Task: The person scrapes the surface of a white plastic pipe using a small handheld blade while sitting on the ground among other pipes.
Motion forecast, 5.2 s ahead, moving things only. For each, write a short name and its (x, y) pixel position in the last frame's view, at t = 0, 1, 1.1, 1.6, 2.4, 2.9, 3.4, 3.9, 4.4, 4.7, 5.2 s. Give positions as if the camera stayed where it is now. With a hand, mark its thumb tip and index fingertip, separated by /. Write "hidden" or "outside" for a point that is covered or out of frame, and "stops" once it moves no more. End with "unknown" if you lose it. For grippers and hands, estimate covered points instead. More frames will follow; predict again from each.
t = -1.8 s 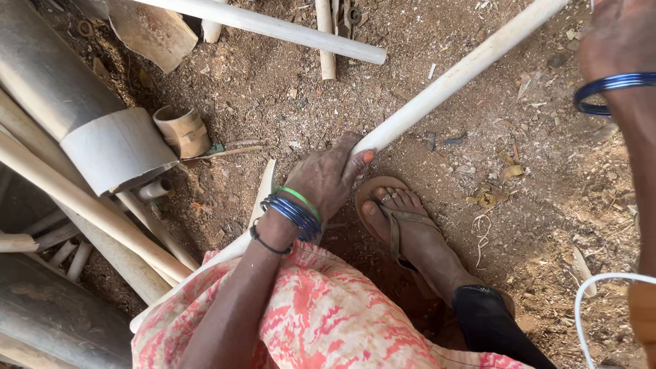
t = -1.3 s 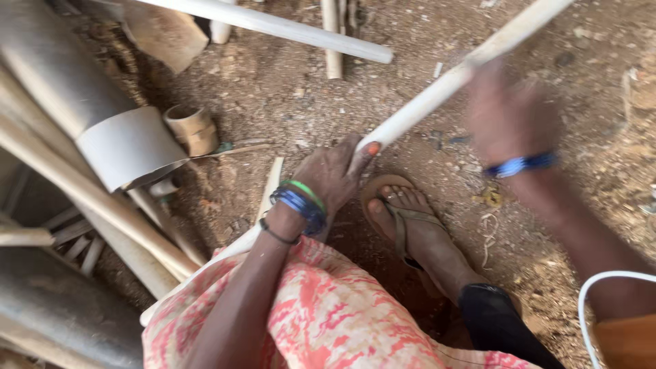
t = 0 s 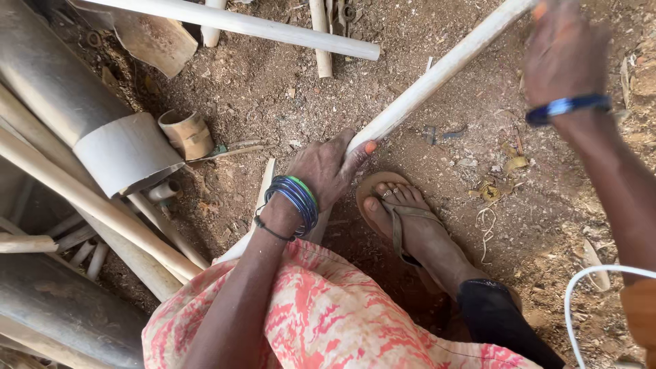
long white plastic pipe: (395, 114) (391, 118) (390, 119) (394, 115) (400, 112) (399, 109) (386, 118) (393, 119) (385, 126) stops
small scraping blade: hidden (463, 83) (465, 75) (471, 66) outside (477, 61) (399, 130) (410, 111) (456, 76) (417, 106) (380, 153)
left hand: (363, 148)/(354, 129) (362, 152)/(349, 143) (362, 156)/(347, 151) (360, 152)/(338, 177) (364, 152)/(346, 167) (369, 145)/(349, 164) (369, 153)/(346, 152) (377, 156)/(347, 146) (367, 172)/(342, 159) (367, 177)/(347, 165) (355, 180)/(342, 173)
right hand: (550, 9)/(543, 26) (464, 98)/(473, 106) (477, 85)/(486, 93) (478, 76)/(487, 85) outside/(551, 9) (475, 64)/(491, 82) (404, 139)/(425, 145) (410, 122)/(424, 126) (452, 78)/(461, 96) (417, 112)/(425, 114) (392, 155)/(399, 153)

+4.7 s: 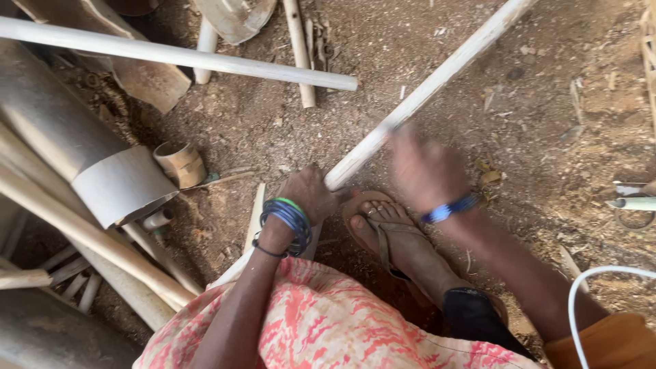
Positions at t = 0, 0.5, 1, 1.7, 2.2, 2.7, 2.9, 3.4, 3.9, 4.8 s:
long white plastic pipe: (366, 150) (367, 150) (366, 155) (365, 155) (359, 159) (358, 164) (352, 166) (348, 181) stops
small scraping blade: (394, 130) (362, 174) (388, 145) (358, 180) (361, 181) (389, 147) (360, 176) (370, 156) (337, 209) (358, 186)
left hand: (353, 197)/(334, 186) (342, 201)/(330, 194) (359, 195)/(335, 189) (346, 200)/(335, 192) (346, 199)/(331, 199) (350, 202)/(329, 196) (330, 211)/(320, 187) (320, 221)/(312, 195) (322, 222)/(299, 174) (318, 211)/(302, 180)
right hand: (394, 135)/(402, 137) (373, 176)/(380, 174) (394, 158)/(391, 149) (364, 187)/(360, 178) (365, 180)/(366, 179) (385, 159)/(387, 167) (361, 189)/(370, 193) (365, 166)/(364, 169) (342, 221)/(350, 222) (356, 197)/(363, 200)

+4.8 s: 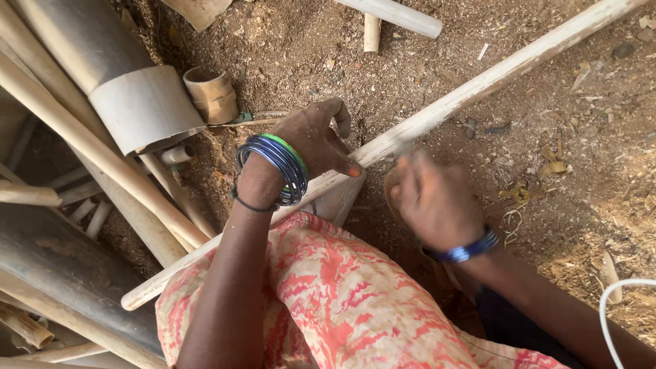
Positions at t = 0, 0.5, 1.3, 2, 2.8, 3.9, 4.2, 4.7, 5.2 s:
long white plastic pipe: (387, 142) (378, 142) (404, 112) (409, 144) stops
small scraping blade: (403, 151) (401, 140) (502, 96) (616, 33) (616, 35) (549, 82) (586, 56) (574, 62) (562, 72)
left hand: (353, 171)/(340, 134) (351, 169)/(335, 139) (409, 149)/(381, 108) (416, 177)/(401, 138) (412, 175)/(402, 130) (414, 173)/(399, 135) (414, 176)/(393, 143) (413, 169)/(388, 127) (412, 168)/(392, 139)
right hand: (400, 162)/(405, 167) (398, 158)/(398, 160) (495, 114)/(489, 104) (623, 48)/(614, 63) (624, 43)/(612, 60) (547, 88)/(547, 109) (582, 63)/(588, 66) (561, 65)/(566, 84) (550, 86)/(553, 89)

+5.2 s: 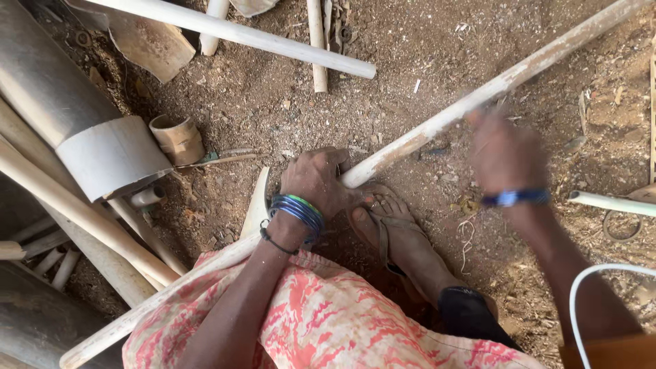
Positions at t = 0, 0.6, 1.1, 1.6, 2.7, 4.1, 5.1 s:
small scraping blade: (484, 107) (516, 72) (502, 80) (501, 86) (498, 90) (457, 122) (508, 89)
left hand: (366, 196)/(346, 171) (360, 196)/(339, 176) (360, 191)/(343, 170) (365, 191)/(340, 167) (350, 184)/(345, 156) (369, 184)/(354, 164) (377, 189)/(352, 164)
right hand: (476, 119)/(481, 120) (507, 80)/(514, 85) (496, 87)/(503, 85) (495, 88)/(499, 104) (494, 96)/(493, 105) (456, 131)/(469, 134) (504, 97)/(509, 109)

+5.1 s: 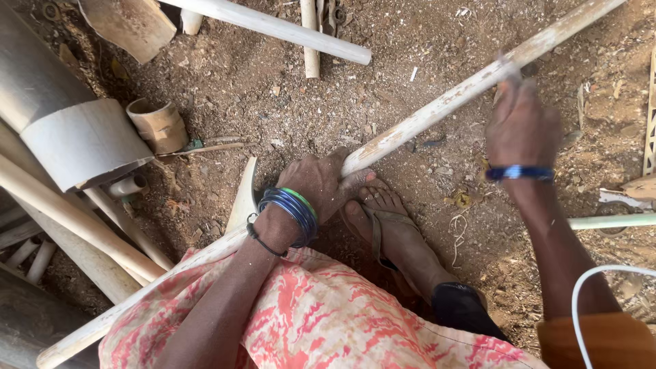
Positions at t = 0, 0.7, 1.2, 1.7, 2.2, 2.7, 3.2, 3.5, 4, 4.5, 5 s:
long white plastic pipe: (359, 160) (363, 161) (358, 164) (370, 150) (371, 148) (367, 149) (366, 148) (363, 148) (363, 152) (366, 151) (369, 152)
small scraping blade: (510, 73) (452, 113) (408, 145) (421, 131) (475, 99) (478, 92) (470, 94) (428, 123) (459, 94) (483, 91) (488, 83)
left hand: (374, 178)/(347, 152) (372, 176)/(347, 151) (368, 183)/(347, 165) (358, 162)/(353, 143) (358, 169)/(346, 144) (354, 168)/(347, 147) (353, 169)/(351, 141) (357, 170)/(349, 144) (355, 166)/(349, 147) (349, 176)/(340, 162) (360, 166)/(354, 151)
right hand: (506, 81)/(511, 95) (459, 117)/(472, 123) (410, 152)/(422, 156) (422, 147)/(434, 132) (469, 117)/(471, 112) (471, 98)/(463, 101) (464, 101)/(466, 98) (436, 132)/(435, 130) (459, 102)/(460, 107) (482, 103)/(481, 99) (464, 107)/(465, 99)

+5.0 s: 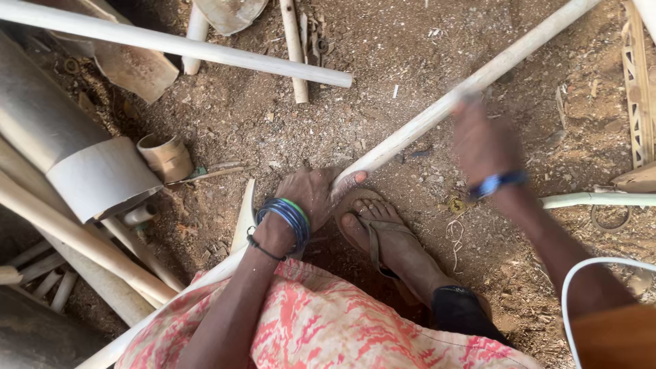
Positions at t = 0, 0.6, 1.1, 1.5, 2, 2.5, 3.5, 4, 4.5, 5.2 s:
long white plastic pipe: (361, 167) (370, 165) (368, 164) (366, 161) (367, 164) (368, 163) (361, 170) (358, 173) (354, 179) (350, 180)
small scraping blade: (467, 94) (499, 89) (448, 94) (408, 137) (406, 144) (435, 120) (421, 131) (398, 149) (401, 145) (367, 185)
left hand: (353, 181)/(348, 167) (346, 189)/(350, 174) (349, 177)/(347, 176) (343, 179)/(342, 175) (351, 184)/(334, 194) (346, 190)/(343, 177) (343, 190)/(342, 170) (333, 189)/(341, 177) (353, 205)/(341, 180) (357, 206)/(340, 181)
right hand: (447, 118)/(448, 110) (496, 100)/(488, 107) (447, 105)/(448, 93) (413, 148)/(413, 149) (415, 155)/(418, 154) (439, 136)/(442, 138) (422, 143)/(425, 139) (403, 160)/(408, 164) (405, 161)/(408, 161) (370, 197)/(382, 191)

